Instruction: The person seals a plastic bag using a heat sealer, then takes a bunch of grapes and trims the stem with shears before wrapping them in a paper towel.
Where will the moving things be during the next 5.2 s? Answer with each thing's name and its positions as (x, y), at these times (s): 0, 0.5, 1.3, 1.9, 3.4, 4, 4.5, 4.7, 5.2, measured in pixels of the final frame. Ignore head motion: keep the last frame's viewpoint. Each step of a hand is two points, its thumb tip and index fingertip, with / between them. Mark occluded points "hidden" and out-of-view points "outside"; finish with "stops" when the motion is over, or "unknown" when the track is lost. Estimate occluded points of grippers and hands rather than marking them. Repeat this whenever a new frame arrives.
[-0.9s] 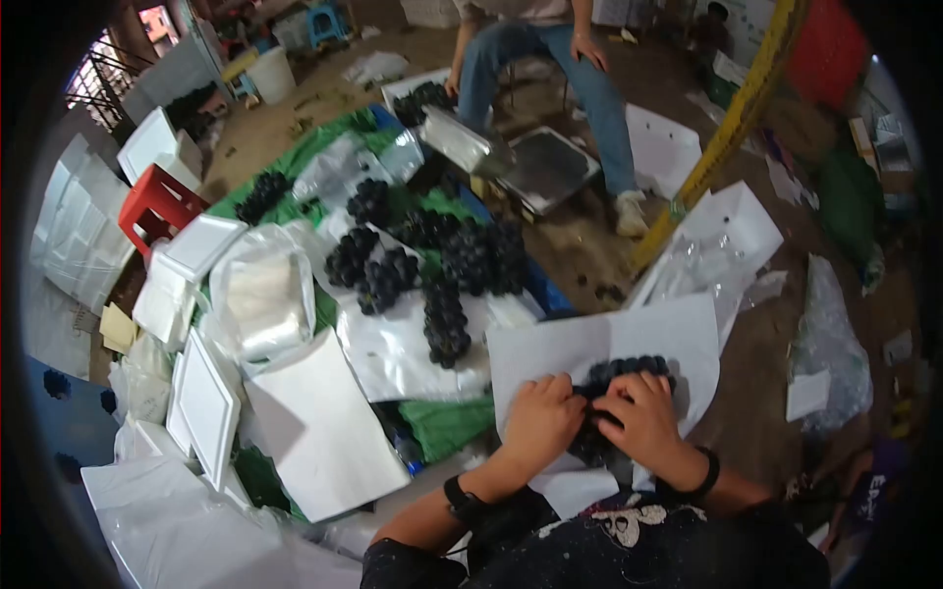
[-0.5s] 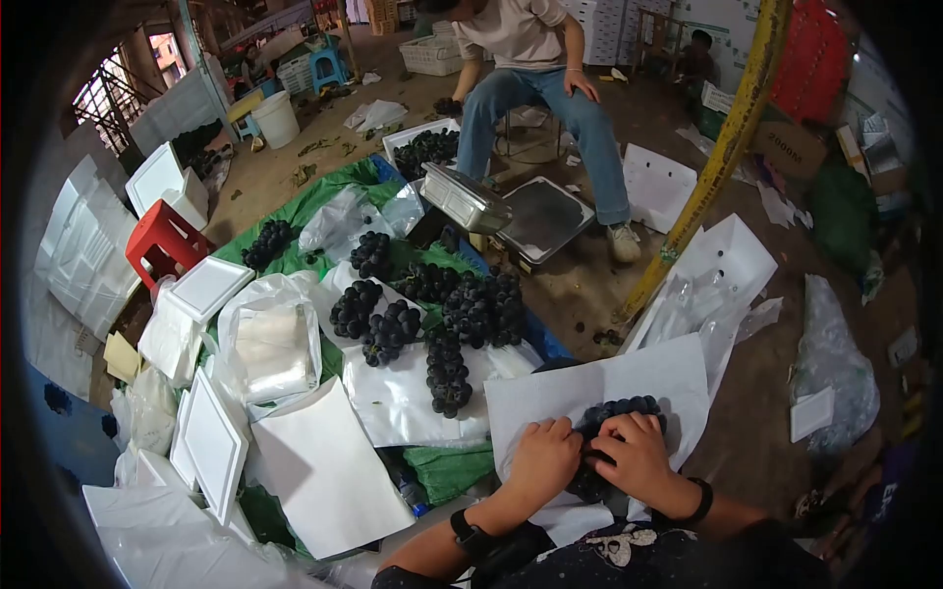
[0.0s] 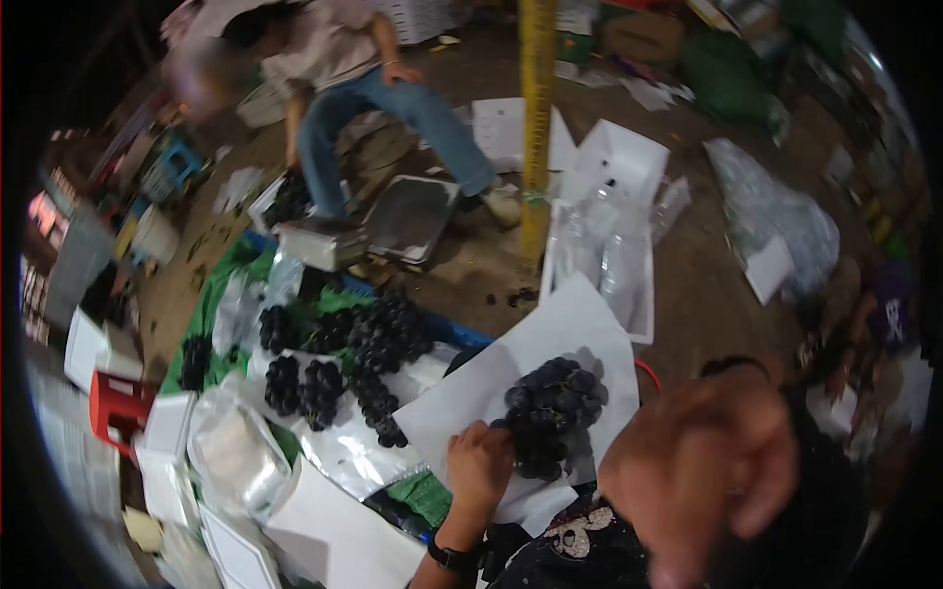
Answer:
bunch of dark grapes: (548, 412) (548, 411) (531, 422) (531, 420) (536, 410) (518, 425) (527, 419) stops
left hand: (506, 444)/(506, 441) (505, 445)/(503, 440) (499, 457)/(500, 444) (502, 459)/(507, 441) (530, 470)/(513, 433) (529, 476)/(511, 436) (511, 470)/(504, 448) stops
right hand: (710, 541)/(653, 564) (804, 529)/(791, 562) (541, 441)/(520, 433) (536, 443)/(528, 434) (447, 226)/(454, 213) (521, 437)/(510, 428) (547, 435)/(526, 433) stops

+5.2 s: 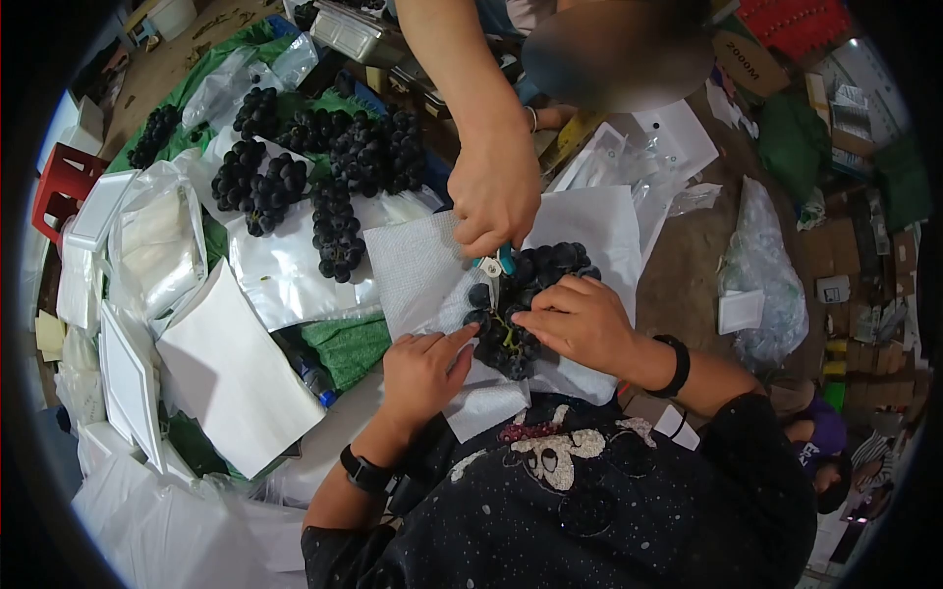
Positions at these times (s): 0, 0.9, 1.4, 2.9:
bunch of dark grapes: (525, 303) (526, 304) (528, 303) (545, 306)
white paper towel: (504, 286) (504, 286) (504, 286) (530, 310)
left hand: (468, 351)/(475, 328) (469, 346)/(476, 326) (470, 333)/(462, 316) (439, 315)/(452, 305)
right hand: (540, 334)/(521, 319) (536, 336)/(524, 323) (537, 335)/(525, 322) (622, 278)/(606, 262)

